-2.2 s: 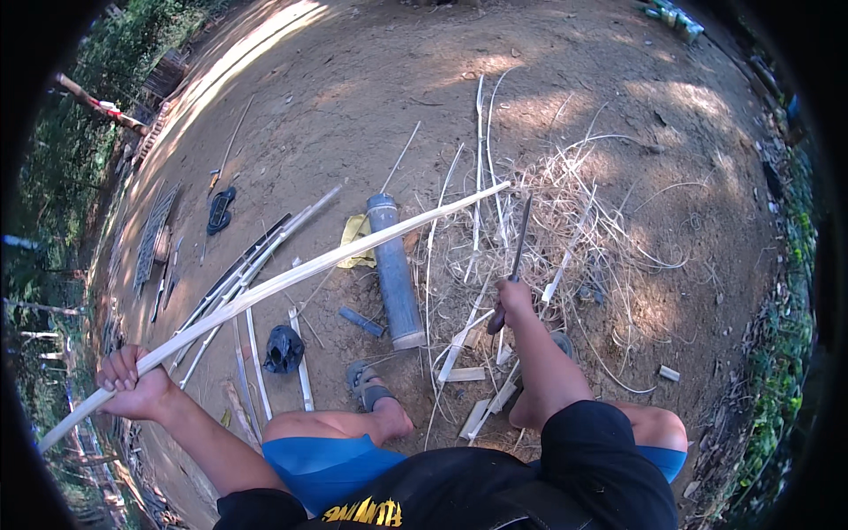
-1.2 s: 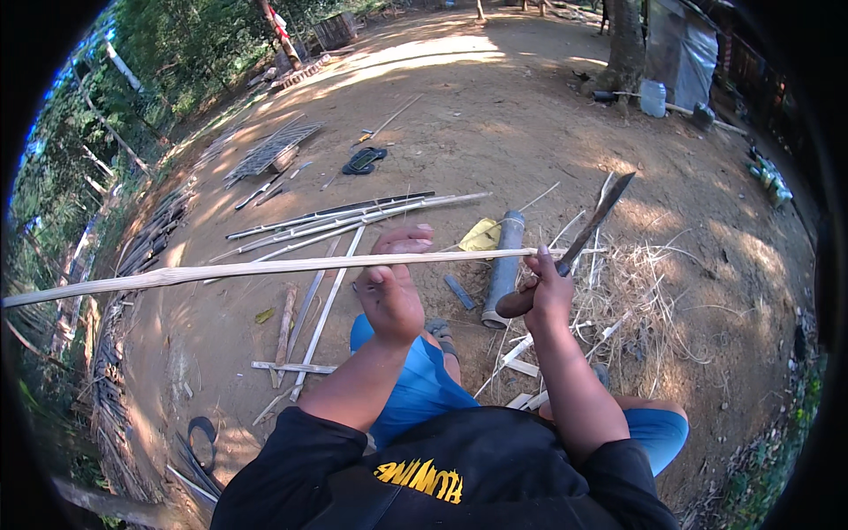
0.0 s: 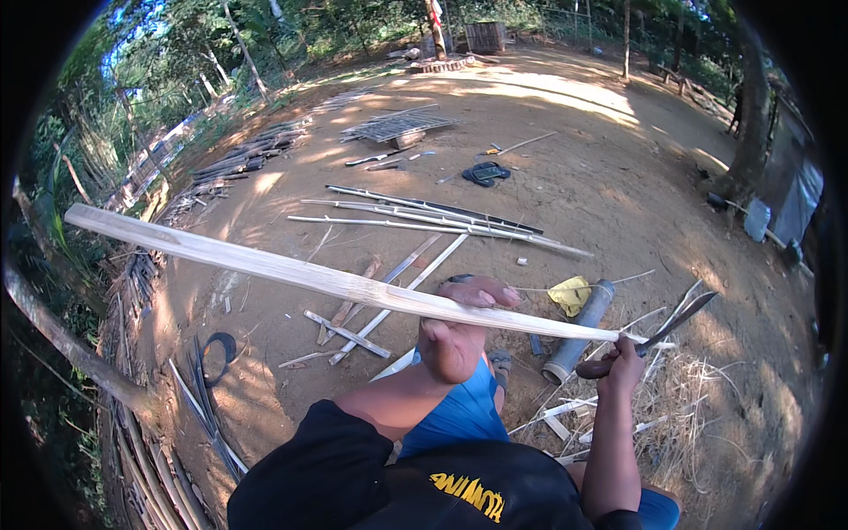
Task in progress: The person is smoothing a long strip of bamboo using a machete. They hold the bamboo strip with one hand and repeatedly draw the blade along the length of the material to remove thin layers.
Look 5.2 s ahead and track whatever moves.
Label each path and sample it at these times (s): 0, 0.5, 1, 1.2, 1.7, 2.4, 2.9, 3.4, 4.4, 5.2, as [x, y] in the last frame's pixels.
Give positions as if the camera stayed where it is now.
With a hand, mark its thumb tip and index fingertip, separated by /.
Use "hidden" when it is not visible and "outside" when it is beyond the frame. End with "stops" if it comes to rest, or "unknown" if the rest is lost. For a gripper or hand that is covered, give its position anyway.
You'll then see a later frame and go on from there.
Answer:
long bamboo strip: [382, 294] [510, 307] [558, 362] [558, 380] [576, 386] [598, 368] [598, 338] [587, 301] [565, 299] [566, 300]
machete with wooden handle: [659, 335] [654, 321] [529, 320] [598, 343] [592, 354] [633, 355] [613, 335] [555, 272] [598, 310] [634, 331]
left hand: [424, 331]/[490, 297] [512, 320]/[534, 296] [527, 380]/[536, 352] [523, 398]/[534, 374] [521, 414]/[533, 390] [518, 392]/[527, 365] [497, 346]/[507, 324] [504, 280]/[511, 266] [490, 273]/[496, 269] [509, 288]/[542, 273]
right hand: [625, 332]/[624, 337] [609, 383]/[615, 383] [565, 424]/[580, 411] [587, 432]/[596, 422] [586, 443]/[594, 430] [616, 422]/[620, 414] [616, 406]/[621, 398] [582, 373]/[591, 362] [607, 388]/[611, 378] [632, 389]/[634, 383]

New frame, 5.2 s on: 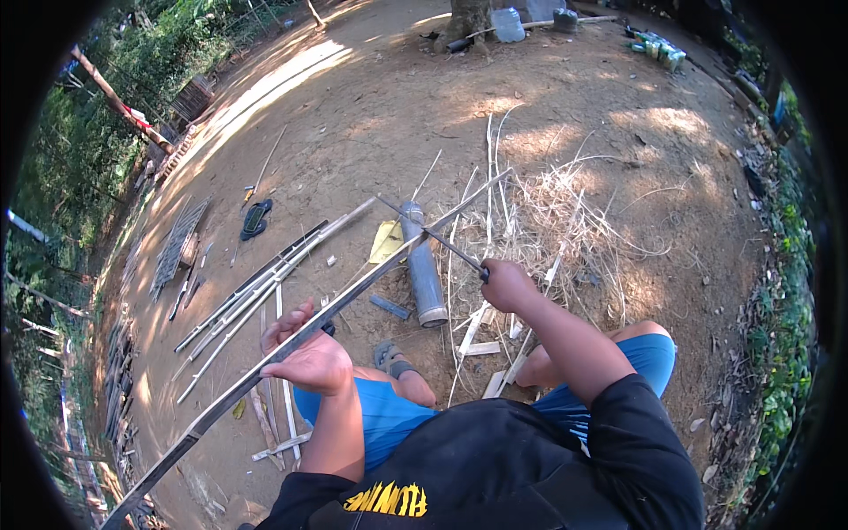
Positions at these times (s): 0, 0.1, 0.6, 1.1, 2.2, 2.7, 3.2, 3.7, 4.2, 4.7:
long bamboo strip: [307, 329] [302, 324] [287, 283] [316, 260] [344, 259] [340, 265] [328, 260] [306, 264] [295, 361] [321, 375]
machete with wooden handle: [439, 240] [430, 243] [464, 249] [444, 225] [446, 217] [506, 219] [526, 227] [529, 241] [286, 347] [417, 279]
left hand: [250, 381]/[266, 334] [232, 391]/[253, 346] [120, 365]/[152, 337] [108, 342]/[139, 324] [68, 313]/[93, 305] [67, 306]/[88, 299] [90, 304]/[113, 297] [118, 354]/[151, 332] [181, 461]/[218, 429] [210, 490]/[245, 455]
right hand: [488, 283]/[487, 275] [479, 293]/[478, 285] [492, 288]/[489, 280] [475, 270]/[473, 264] [487, 242]/[482, 241] [517, 245]/[516, 244] [526, 247]/[527, 251] [509, 276]/[512, 276] [401, 376]/[400, 366] [456, 342]/[455, 328]

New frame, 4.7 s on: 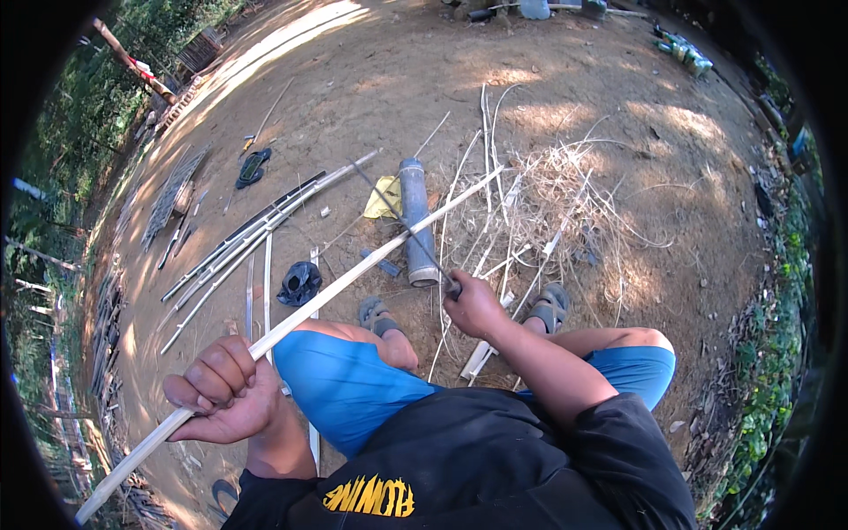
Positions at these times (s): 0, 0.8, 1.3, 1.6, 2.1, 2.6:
long bamboo strip: [294, 319] [323, 272] [330, 260] [331, 251] [337, 228] [342, 224]
machete with wooden handle: [409, 231] [391, 223] [364, 246] [458, 222] [413, 199] [433, 195]
left hand: [167, 442]/[205, 404] [149, 419]/[183, 388] [137, 409]/[172, 378] [126, 397]/[161, 370] [90, 354]/[129, 329] [71, 315]/[106, 304]
right hand: [444, 301]/[444, 287] [440, 291]/[441, 278] [440, 288]/[440, 274] [473, 267]/[475, 260] [451, 249]/[452, 240] [462, 229]/[464, 225]

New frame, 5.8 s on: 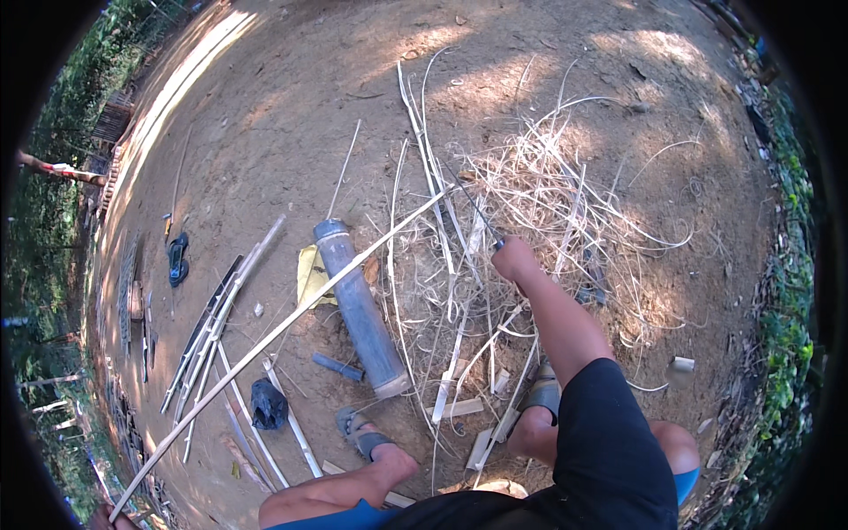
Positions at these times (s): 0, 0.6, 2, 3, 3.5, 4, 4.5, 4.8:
machete with wooden handle: [478, 212] [389, 242] [346, 314] [359, 262] [366, 246] [386, 248] [467, 209] [478, 203]
right hand: [498, 253]/[500, 247] [437, 298]/[433, 292] [395, 328]/[391, 340] [417, 305]/[415, 301] [429, 287]/[431, 285] [457, 282]/[455, 276] [495, 249]/[494, 241] [503, 246]/[506, 242]

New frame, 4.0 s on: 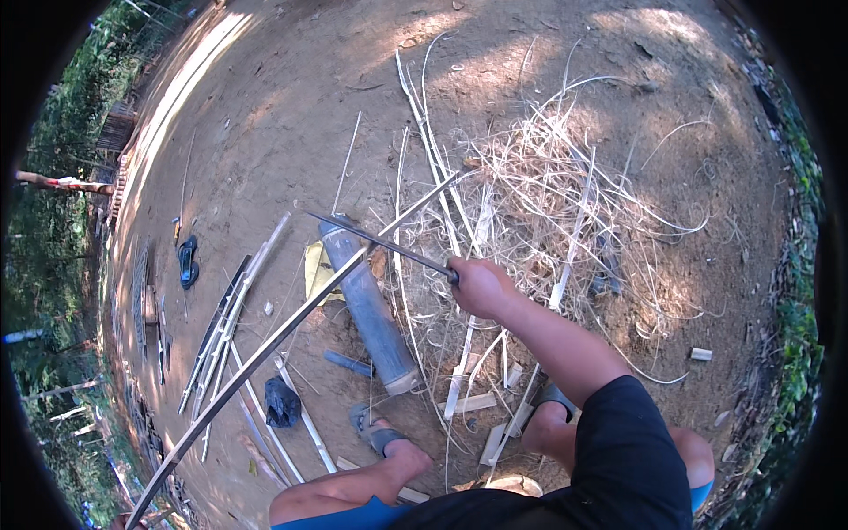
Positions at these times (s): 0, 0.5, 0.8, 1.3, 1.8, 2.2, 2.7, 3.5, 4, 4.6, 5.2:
long bamboo strip: [285, 330] [283, 329] [282, 328] [252, 365] [214, 519] outside outside outside hidden outside outside
machete with wooden handle: [391, 245] [474, 201] [485, 194] [534, 255] [515, 335] [518, 367] [483, 379] [455, 384] outside outside [266, 527]
right hand: [465, 277]/[463, 271] [505, 241]/[503, 232] [513, 237]/[516, 233] [506, 275]/[507, 279] [494, 371]/[498, 373] [498, 397]/[502, 399] [476, 417]/[481, 418] [458, 433]/[468, 429] outside outside outside

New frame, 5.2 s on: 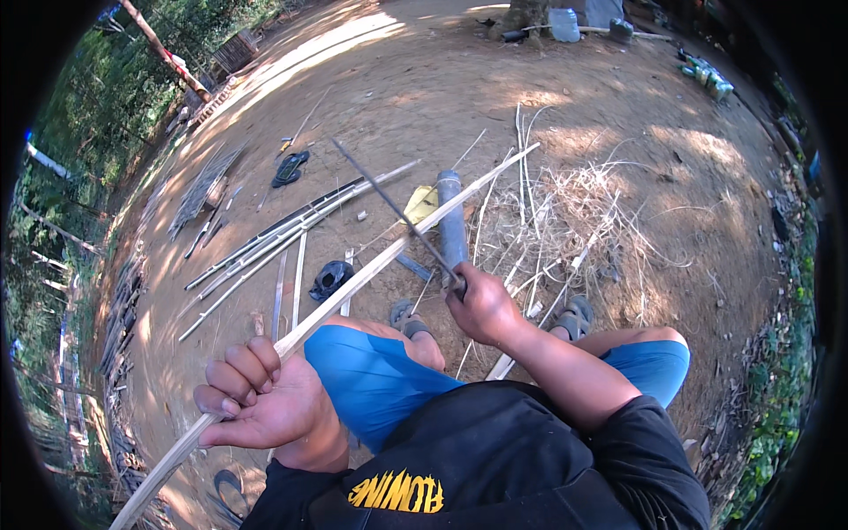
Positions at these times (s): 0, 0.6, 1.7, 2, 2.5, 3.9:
long bamboo strip: [329, 306] [369, 278] [381, 255] [343, 242] [338, 252] [385, 242]
machete with wooden handle: [403, 216] [396, 215] [494, 201] [541, 238] [424, 200] [429, 204]
left hand: [200, 447]/[236, 410] [202, 455]/[241, 421] [192, 444]/[231, 411] [177, 409]/[184, 340] [216, 359]/[275, 303] [200, 388]/[256, 350]
right hand: [445, 296]/[453, 278] [470, 281]/[474, 267] [512, 243]/[514, 237] [527, 266]/[530, 270] [464, 285]/[472, 270] [485, 261]/[487, 250]

